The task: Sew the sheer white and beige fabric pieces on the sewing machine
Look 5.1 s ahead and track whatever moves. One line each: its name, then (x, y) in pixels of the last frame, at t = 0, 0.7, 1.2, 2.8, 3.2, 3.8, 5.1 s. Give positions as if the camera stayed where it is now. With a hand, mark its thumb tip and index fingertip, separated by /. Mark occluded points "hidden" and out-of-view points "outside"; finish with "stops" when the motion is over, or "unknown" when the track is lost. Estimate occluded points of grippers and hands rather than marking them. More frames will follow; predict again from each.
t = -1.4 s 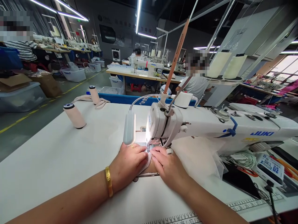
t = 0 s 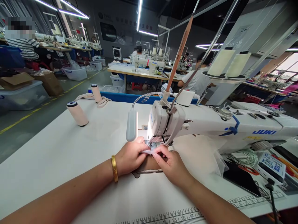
left hand: (144, 151)/(151, 154) (145, 159)/(149, 166) (145, 158)/(150, 163) (146, 150)/(147, 157) (147, 152)/(147, 159) (144, 150)/(140, 156) (146, 161)/(152, 160)
right hand: (155, 153)/(154, 157) (159, 162)/(152, 164) (160, 159)/(151, 159) (159, 152)/(152, 151) (161, 151)/(153, 149) (166, 152)/(158, 155) (161, 159)/(151, 159)

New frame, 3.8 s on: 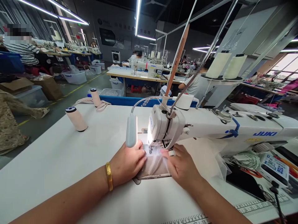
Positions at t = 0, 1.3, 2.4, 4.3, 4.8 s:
sheer white fabric piece: (153, 157) (151, 157) (151, 157) (144, 153) (138, 152)
left hand: (143, 154)/(140, 161) (146, 167)/(152, 164) (147, 162)/(150, 164) (149, 132)/(148, 130) (132, 126)/(133, 125)
right hand: (167, 156)/(158, 159) (161, 164)/(151, 164) (161, 164)/(151, 164) (158, 158)/(148, 151) (159, 160)/(149, 156)

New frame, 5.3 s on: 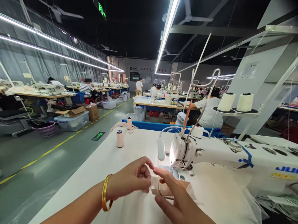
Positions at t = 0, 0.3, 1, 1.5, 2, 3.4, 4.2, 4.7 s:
sheer white fabric piece: (154, 185) (144, 196) (140, 189) (140, 199) (143, 192) (132, 152) stops
left hand: (150, 182)/(154, 171) (142, 208)/(146, 194) (139, 193)/(136, 188) (143, 181)/(139, 188) (146, 179)/(143, 186) (124, 142)/(125, 142) (123, 147)/(125, 144) (124, 152)/(127, 146)
right hand: (157, 196)/(154, 172) (143, 209)/(139, 182) (140, 195)/(145, 190) (145, 192)/(148, 189) (148, 182)/(151, 183) (140, 139)/(142, 139) (142, 145)/(144, 143) (138, 144)/(138, 142)

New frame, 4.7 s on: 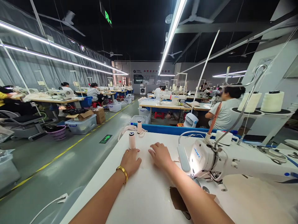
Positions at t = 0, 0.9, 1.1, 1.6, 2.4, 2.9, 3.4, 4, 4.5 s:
sheer white fabric piece: (145, 159) (147, 153) stops
sheer white fabric piece: hidden hidden hidden hidden (245, 204) (253, 218) (252, 222) outside (216, 215)
left hand: (138, 158)/(139, 151) (133, 139)/(129, 138) (131, 137)/(124, 135) (165, 187)/(164, 190) (209, 219)/outside (209, 219)/outside outside (207, 221)/outside (197, 207)/(194, 220)
right hand: (152, 149)/(151, 147) (176, 207)/(170, 199) unknown

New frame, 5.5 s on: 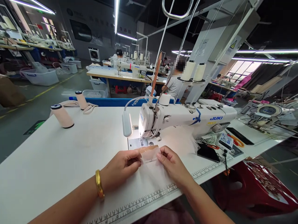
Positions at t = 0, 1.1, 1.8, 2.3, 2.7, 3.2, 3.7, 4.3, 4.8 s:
sheer white fabric piece: (151, 163) (143, 173) (146, 170) (145, 172) (145, 172) (145, 172) (145, 171) (145, 170) (146, 167)
left hand: (141, 163)/(139, 169) (145, 158)/(137, 158) (147, 151)/(142, 156) (146, 154)/(139, 156) (146, 153)/(141, 157) (145, 155)/(140, 155) (144, 152)/(142, 159) (141, 152)/(143, 159) (141, 151)/(143, 157)
right hand: (157, 153)/(159, 159) (143, 156)/(147, 157) (145, 151)/(147, 154) (145, 153)/(148, 156) (146, 154)/(148, 156) (146, 154)/(149, 157) (147, 154)/(150, 156) (147, 150)/(147, 150) (150, 149)/(145, 152)

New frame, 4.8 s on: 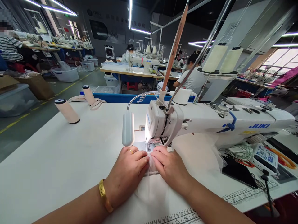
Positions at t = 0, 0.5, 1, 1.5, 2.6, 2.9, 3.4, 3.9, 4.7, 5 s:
sheer white fabric piece: (151, 179) (152, 177) (151, 173) (152, 164) (154, 161) (151, 169) (152, 166) (151, 157) (151, 163) (150, 160)
left hand: (147, 159)/(148, 166) (147, 158)/(146, 166) (145, 170)/(146, 168) (144, 161)/(145, 168) (150, 161)/(145, 169) (148, 169)/(149, 175) (147, 162)/(148, 169) (144, 155)/(150, 160) (144, 165)/(151, 171) (145, 159)/(150, 164)
right hand: (157, 156)/(151, 158) (159, 153)/(152, 152) (158, 160)/(155, 162) (157, 162)/(155, 166) (160, 156)/(159, 165) (154, 185)/(159, 176) (152, 176)/(163, 173) (154, 161)/(152, 160) (155, 171)/(157, 173) (155, 168)/(156, 170)

